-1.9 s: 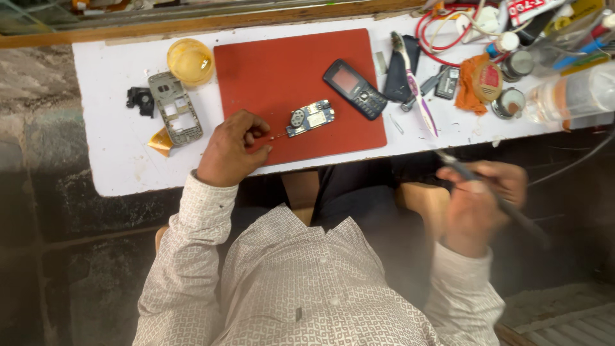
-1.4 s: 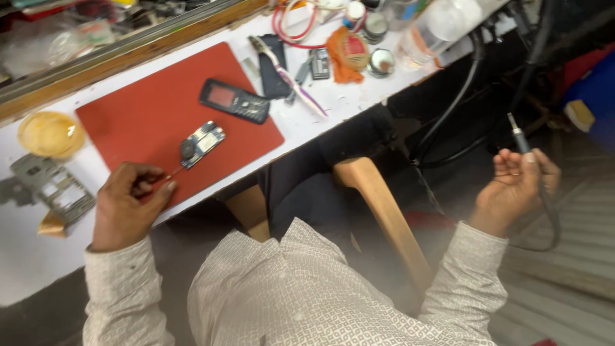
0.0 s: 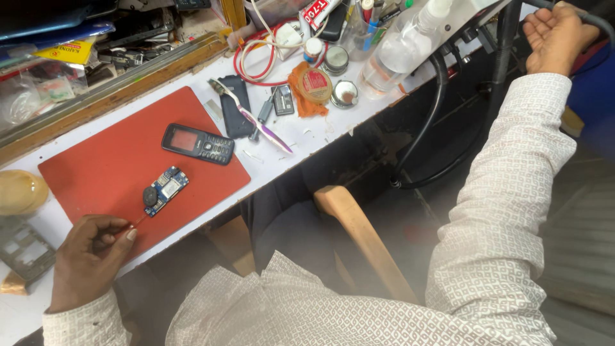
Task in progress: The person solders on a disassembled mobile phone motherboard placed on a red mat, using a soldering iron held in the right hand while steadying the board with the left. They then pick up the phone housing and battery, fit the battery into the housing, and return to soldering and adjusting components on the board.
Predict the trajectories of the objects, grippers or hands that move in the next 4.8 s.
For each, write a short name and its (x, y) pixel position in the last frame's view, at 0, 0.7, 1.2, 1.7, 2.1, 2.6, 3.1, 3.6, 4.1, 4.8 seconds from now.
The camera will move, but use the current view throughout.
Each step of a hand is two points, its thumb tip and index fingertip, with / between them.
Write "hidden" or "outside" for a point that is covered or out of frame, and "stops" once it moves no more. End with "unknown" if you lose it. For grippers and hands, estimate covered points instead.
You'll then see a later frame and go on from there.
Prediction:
phone motherboard with screen: (165, 190) (165, 190) (165, 190) (174, 187) (176, 186) (173, 189) (180, 187) (183, 187) (187, 176) (185, 167)
small black plastic phone part: outside outside outside outside outside outside (42, 250) (102, 214) stops
grey phone housing frame: (21, 248) (21, 248) (21, 248) (21, 248) (21, 248) (21, 248) (21, 248) (21, 248) (41, 224) (63, 220)
piece of gold foil tape: (13, 284) (13, 284) (13, 284) (13, 284) (13, 284) (13, 284) (13, 284) (13, 284) (49, 267) (94, 245)
left hand: (131, 234)/(122, 224) (148, 229)/(137, 221) (155, 223)/(135, 214) (136, 262)/(121, 265) (30, 233)/outside (12, 232)/outside (80, 236)/(53, 232) (106, 207)/(66, 204) (52, 215)/(12, 217) (88, 217)/(69, 190)

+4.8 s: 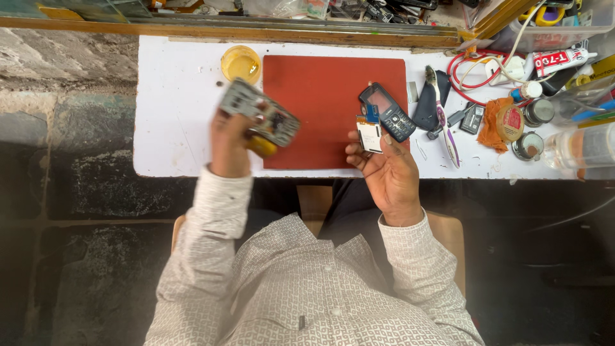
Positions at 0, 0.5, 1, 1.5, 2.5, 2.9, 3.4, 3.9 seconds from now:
phone motherboard with screen: (370, 130) (381, 110) (360, 117) (350, 137) (350, 128) (349, 136) stops
grey phone housing frame: (259, 113) (329, 132) (336, 132) (324, 118) (336, 129) (338, 133) stops
piece of gold foil tape: (260, 146) (327, 164) (337, 164) (334, 153) (336, 159) stops
left hand: (251, 119)/(248, 88) (322, 134)/(316, 115) (331, 135)/(320, 114) (324, 126)/(314, 105) (336, 137)/(327, 105) (331, 136)/(324, 106) stops
right hand: (389, 136)/(370, 123) (383, 125)/(389, 103) (356, 134)/(369, 106) (356, 152)/(372, 124) (344, 134)/(354, 129) (345, 145)/(349, 129) (343, 154)/(350, 130) (345, 152)/(358, 126)

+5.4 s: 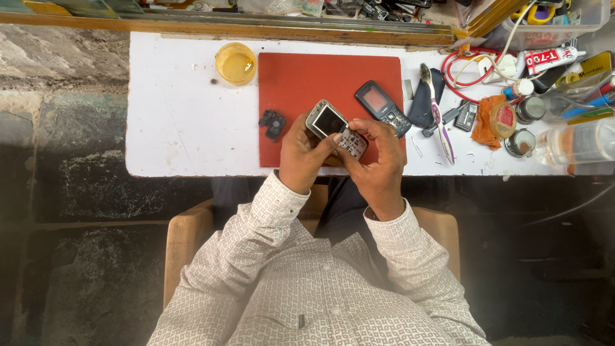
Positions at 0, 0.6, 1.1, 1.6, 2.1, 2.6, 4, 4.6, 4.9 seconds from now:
phone motherboard with screen: (339, 131) (342, 132) (337, 129) (334, 125) (340, 124) (339, 125) (327, 136) stops
grey phone housing frame: (335, 131) (337, 130) (333, 129) (330, 127) (330, 132) (328, 134) (318, 140) stops
left hand: (338, 137)/(328, 114) (316, 122)/(320, 102) (332, 130)/(314, 105) (323, 123)/(310, 102) (321, 128)/(312, 104) (336, 140)/(309, 101) (308, 123)/(306, 114) (305, 124)/(306, 111) (303, 123)/(306, 111)
right hand: (339, 145)/(356, 124) (344, 151)/(360, 127) (347, 151)/(366, 124) (349, 151)/(357, 129) (358, 145)/(359, 130) (360, 144)/(362, 124) (340, 160)/(346, 134) (335, 163)/(350, 127) (333, 165)/(341, 135)

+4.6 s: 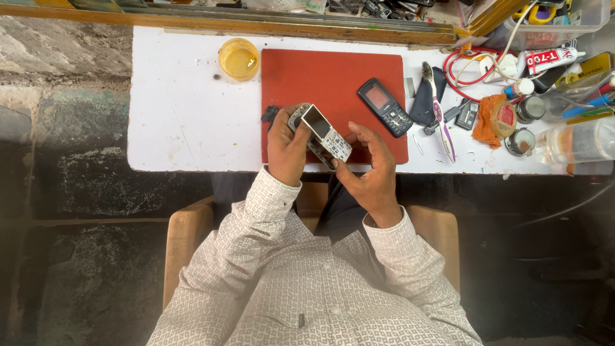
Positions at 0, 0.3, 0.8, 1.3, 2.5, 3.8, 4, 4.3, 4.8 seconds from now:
phone motherboard with screen: (327, 135) (324, 135) (320, 137) (318, 136) (345, 144) stops
grey phone housing frame: (316, 138) (316, 138) (315, 137) (317, 135) (340, 141) stops
left hand: (306, 121)/(308, 109) (304, 121)/(307, 109) (315, 123)/(303, 109) (311, 126)/(296, 113) (351, 142)/(335, 117) (347, 139)/(322, 121) (339, 131)/(317, 114) (311, 120)/(313, 113) (309, 120)/(305, 115)
right hand: (336, 161)/(351, 125) (334, 163)/(342, 132) (334, 160)/(345, 133) (344, 153)/(351, 134) (361, 154)/(361, 137) (363, 151)/(368, 135) (365, 152)/(372, 137) (369, 151)/(375, 137) (365, 158)/(372, 140)

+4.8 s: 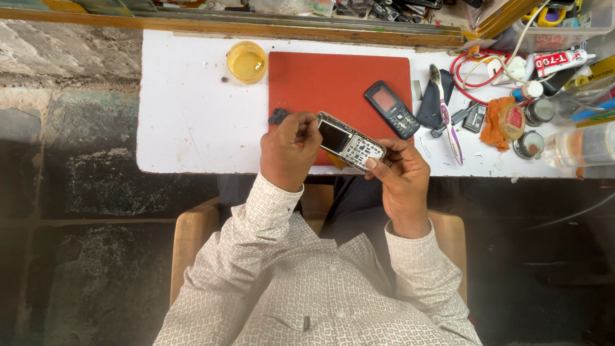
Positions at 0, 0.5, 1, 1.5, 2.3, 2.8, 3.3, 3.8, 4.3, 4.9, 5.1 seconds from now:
phone motherboard with screen: (350, 144) (347, 146) (341, 143) (354, 144) (382, 156) (373, 143) (351, 132) (345, 133) (347, 128) (358, 123) (366, 126)
grey phone housing frame: (350, 142) (348, 144) (343, 141) (354, 141) (377, 155) (368, 141) (347, 129) (335, 134) (337, 139) (310, 125) (253, 105)
left hand: (316, 122)/(311, 118) (313, 125)/(308, 120) (307, 126)/(303, 122) (320, 139)/(319, 129) (379, 180)/(372, 155) (352, 154)/(348, 137) (315, 122)/(320, 118) (314, 116)/(324, 120) (323, 112)/(329, 121) (289, 95)/(295, 104) (207, 91)/(231, 86)
right hand: (371, 161)/(379, 143) (368, 160)/(375, 143) (363, 155)/(376, 138) (377, 148)/(381, 133) (386, 149)/(378, 134) (387, 143)/(386, 130) (362, 147)/(367, 123) (355, 148)/(356, 116) (363, 138)/(353, 114) (366, 127)/(360, 109) (371, 125)/(364, 112)

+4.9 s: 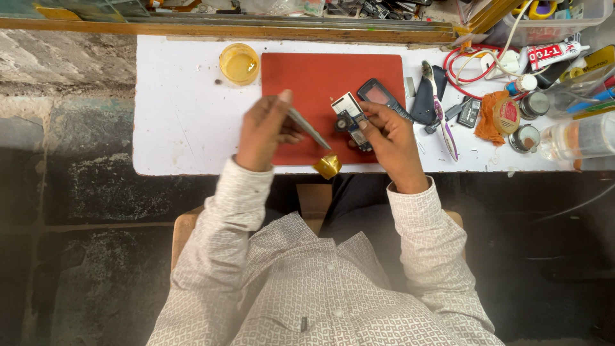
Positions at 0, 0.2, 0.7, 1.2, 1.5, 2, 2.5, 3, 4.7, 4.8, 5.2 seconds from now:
phone motherboard with screen: (354, 121) (362, 124) (365, 126) (359, 134) (349, 139) stops
grey phone housing frame: (305, 125) (248, 106) (197, 97) stops
piece of gold foil tape: (328, 166) (328, 166) (328, 166) (327, 163) (231, 109) (190, 78) stops
left hand: (283, 95)/(291, 104) (202, 94)/(226, 88) (187, 99)/(147, 84) (333, 175)/(332, 154) (242, 117)/(241, 109) (341, 165)/(329, 138) (328, 122)/(320, 115) (315, 144)/(311, 139) (311, 154)/(309, 146) (313, 153)/(312, 147) (317, 157)/(319, 150)
right hand: (361, 125)/(355, 107) (366, 123)/(359, 110) (371, 124)/(366, 111) (364, 130)/(355, 121) (354, 132)/(345, 126) (359, 122)/(364, 108) (410, 141)/(412, 129) outside unknown

